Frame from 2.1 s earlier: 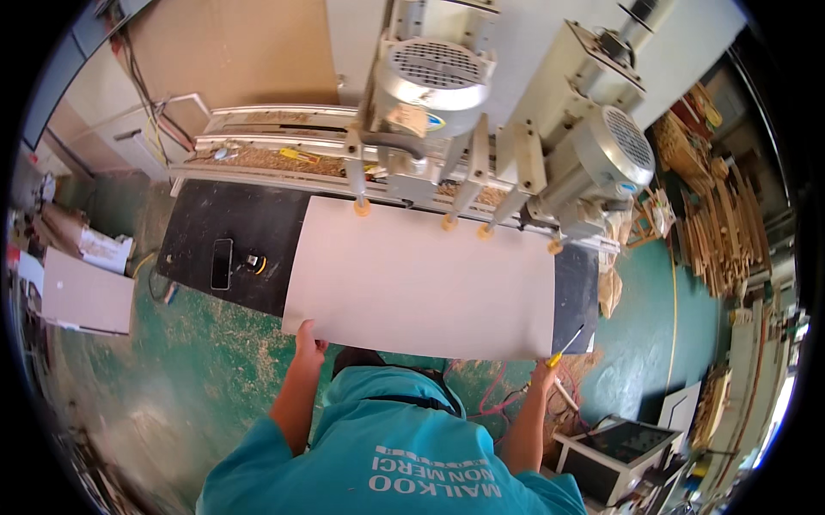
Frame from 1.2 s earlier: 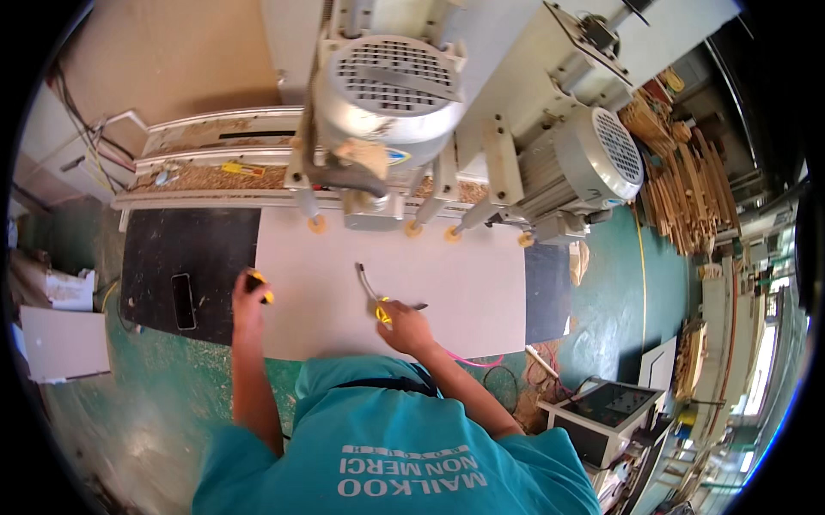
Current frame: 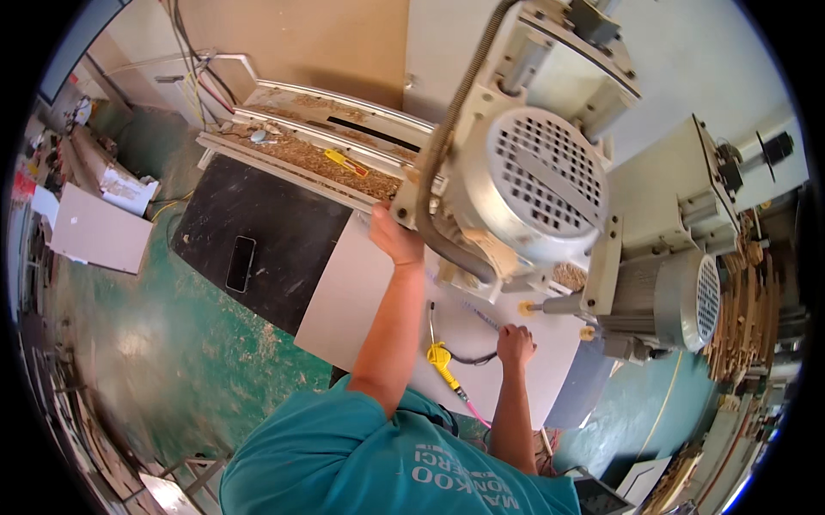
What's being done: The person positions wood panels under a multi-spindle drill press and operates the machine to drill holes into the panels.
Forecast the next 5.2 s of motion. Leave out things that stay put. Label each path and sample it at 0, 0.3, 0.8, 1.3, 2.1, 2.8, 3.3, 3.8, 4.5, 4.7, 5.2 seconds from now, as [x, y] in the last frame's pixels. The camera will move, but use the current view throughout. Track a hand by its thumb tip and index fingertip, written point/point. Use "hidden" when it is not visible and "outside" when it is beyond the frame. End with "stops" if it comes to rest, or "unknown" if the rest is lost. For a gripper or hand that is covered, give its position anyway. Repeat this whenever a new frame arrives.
light grey wood panel: [445, 322] [445, 322] [445, 322] [445, 322] [445, 322] [445, 322] [445, 322] [445, 322] [450, 324] [455, 328] [458, 339]
yellow air blow gun: [440, 357] [440, 357] [440, 357] [440, 357] [440, 357] [440, 357] [440, 357] [450, 394] [419, 495] [423, 486] [450, 488]
black and yellow tape measure: [328, 191] [330, 162] [319, 160] hidden hidden hidden [351, 315] [272, 263] stops
left hand: [377, 204]/[397, 205] [321, 166]/[344, 156] [300, 166]/[328, 156] [323, 175]/[344, 175] [307, 180]/[338, 155] [315, 232]/[326, 218] [340, 313]/[355, 302] [319, 297]/[313, 275] [364, 368]/[406, 333] [364, 367]/[405, 330] [382, 372]/[415, 342]
right hand: [505, 329]/[505, 330] [502, 307]/[504, 308] [531, 315]/[535, 316] [549, 308]/[554, 309] [549, 306]/[554, 307] [529, 330]/[543, 320] [350, 336]/[369, 302] [443, 406]/[458, 394] [420, 494]/[410, 497] [421, 483]/[407, 478] [447, 484]/[447, 476]

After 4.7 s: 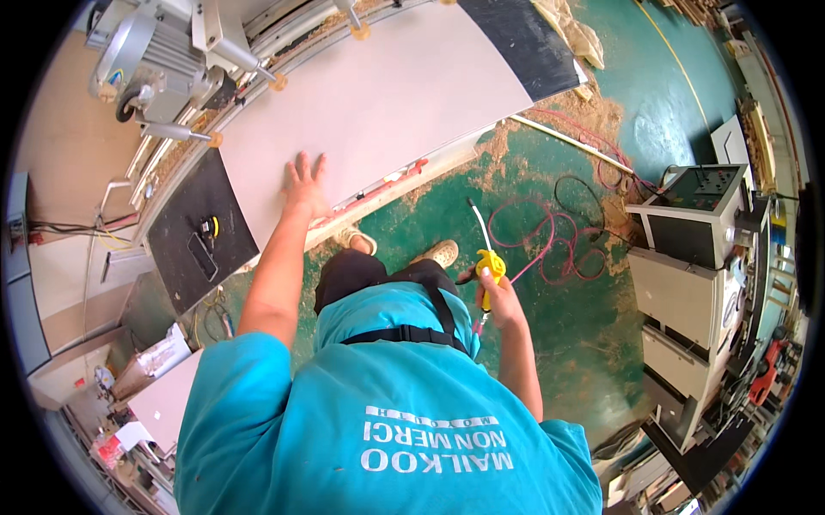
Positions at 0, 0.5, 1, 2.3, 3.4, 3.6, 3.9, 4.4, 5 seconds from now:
light grey wood panel: [367, 116] [366, 114] [366, 114] [366, 114] [370, 133] [380, 142] [376, 133] [338, 79] [307, 103]
yellow air blow gun: [490, 267] [513, 239] [554, 264] [616, 308] [387, 304] [569, 210] [542, 207] [647, 109] [413, 193]
left hand: [332, 215]/[324, 154] [350, 205]/[342, 153] [382, 191]/[380, 128] [340, 199]/[318, 171] [307, 248]/[314, 246] [321, 270]/[315, 268] [366, 247]/[357, 217] [199, 195]/[210, 167] [205, 184]/[216, 165]
right hand: [484, 266]/[471, 275] [505, 239]/[501, 233] [542, 274]/[550, 256] [600, 311]/[611, 308] [384, 311]/[396, 285] [542, 210]/[559, 212] [542, 212]/[539, 214] [615, 154]/[602, 151] [407, 206]/[418, 211]

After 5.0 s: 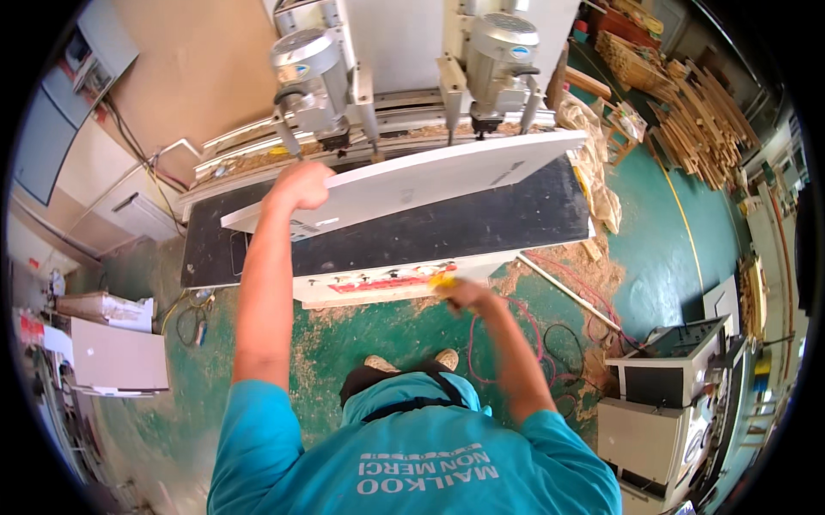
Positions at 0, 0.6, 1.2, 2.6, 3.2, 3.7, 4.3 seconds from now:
light grey wood panel: [406, 184] [425, 272] [422, 291] outside outside outside outside
yellow air blow gun: [442, 282] [526, 345] [568, 210] hidden hidden hidden hidden
left hand: [315, 195]/[326, 188] [340, 341]/[354, 326] [336, 354]/[333, 352] outside outside outside outside
right hand: [436, 289]/[440, 297] [518, 349]/[522, 347] [559, 199]/[562, 177] [430, 476]/[446, 485] outside outside outside

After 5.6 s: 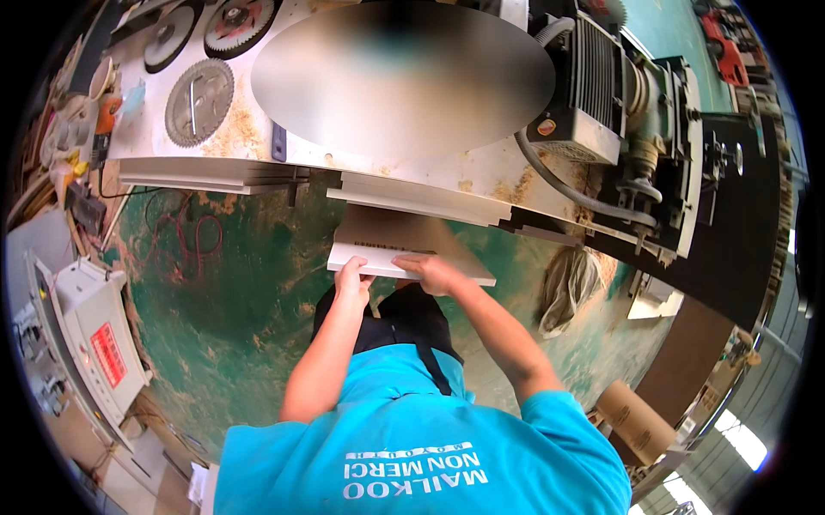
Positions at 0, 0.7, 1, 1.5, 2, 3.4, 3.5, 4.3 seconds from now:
light grey wood panel: [406, 251] [412, 220] [380, 194] [380, 194] [380, 194] hidden hidden hidden
light grey wood panel: outside outside outside outside outside [300, 505] [281, 502] [103, 409]
left hand: [362, 258]/[359, 251] [376, 205]/[379, 209] [382, 233]/[364, 218] [324, 355]/[323, 349] [374, 409]/[371, 404] unknown
right hand: [423, 277]/[393, 260] [435, 295]/[426, 281] [478, 307]/[479, 292] [432, 223]/[414, 206] [397, 280]/[374, 271] [205, 483]/[210, 482] [200, 478]/[204, 475] [81, 313]/[93, 308]

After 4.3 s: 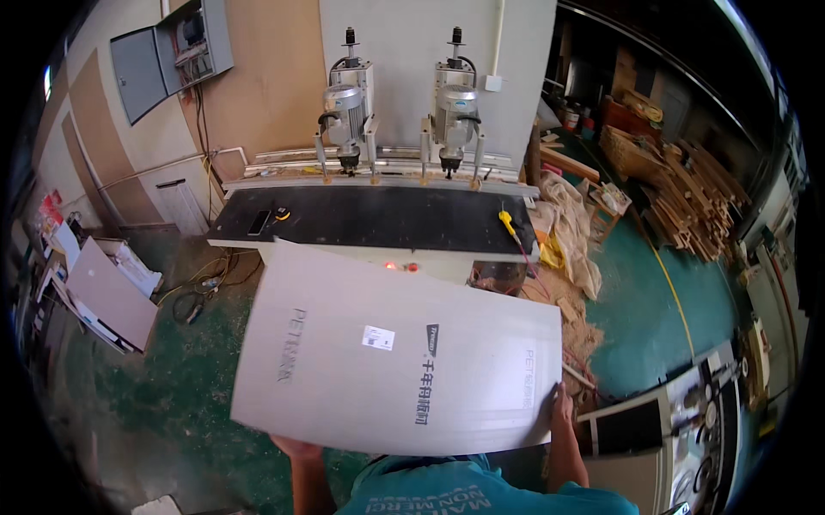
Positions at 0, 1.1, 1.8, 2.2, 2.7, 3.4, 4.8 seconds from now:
light grey wood panel: [402, 358] [391, 272] [407, 254] [401, 260] [397, 257] [405, 252] [390, 239]
yellow air blow gun: [507, 219] [505, 215] [537, 243] [471, 241] [364, 206] [537, 315] [309, 214]
left hand: [283, 412]/[290, 390] [371, 294]/[372, 297] [448, 285]/[450, 290] [350, 284]/[346, 297] [294, 289]/[304, 298] [407, 289]/[410, 302] [316, 244]/[313, 247]
right hand: [562, 381]/[553, 393] [509, 243]/[514, 227] [533, 277]/[536, 282] [476, 269]/[478, 275] [371, 232]/[378, 236] [529, 336]/[529, 344] [337, 113]/[343, 111]

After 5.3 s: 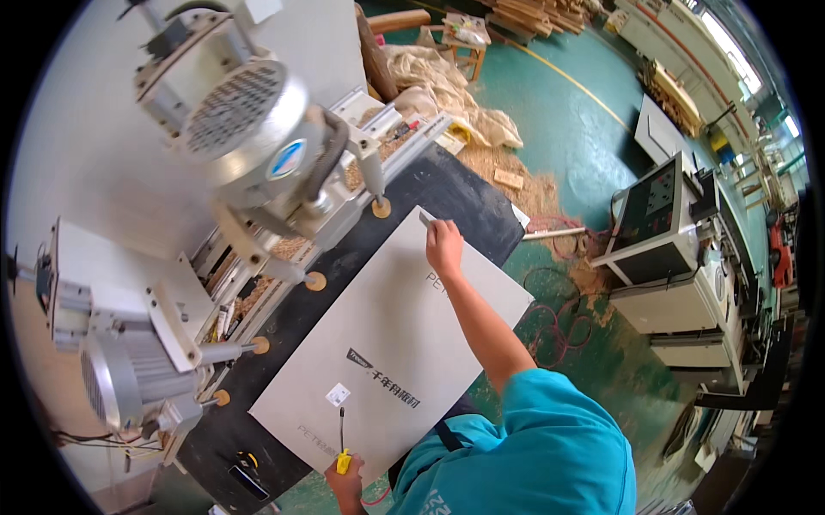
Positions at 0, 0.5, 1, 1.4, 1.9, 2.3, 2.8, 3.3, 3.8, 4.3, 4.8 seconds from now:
yellow air blow gun: [343, 461] [354, 460] [335, 498] outside outside outside outside outside [449, 490] [461, 480] [459, 445]
flat metal scraper blade: [427, 220] [418, 209] [328, 302] [295, 354] [264, 408] hidden hidden hidden hidden hidden hidden
left hand: [355, 456]/[355, 460] [364, 452]/[360, 459] [340, 491]/[334, 492] outside outside outside outside outside [458, 482]/[457, 486] [469, 467]/[471, 474] [471, 435]/[468, 441]
right hand: [428, 227]/[429, 225] [415, 213]/[415, 215] [331, 311]/[332, 307] [247, 416]/[249, 417] [273, 411]/[271, 410] [285, 416]/[286, 413] [337, 457]/[339, 454] [370, 438]/[369, 436] [464, 290]/[463, 288] [419, 200]/[412, 203] [580, 329]/[578, 328]

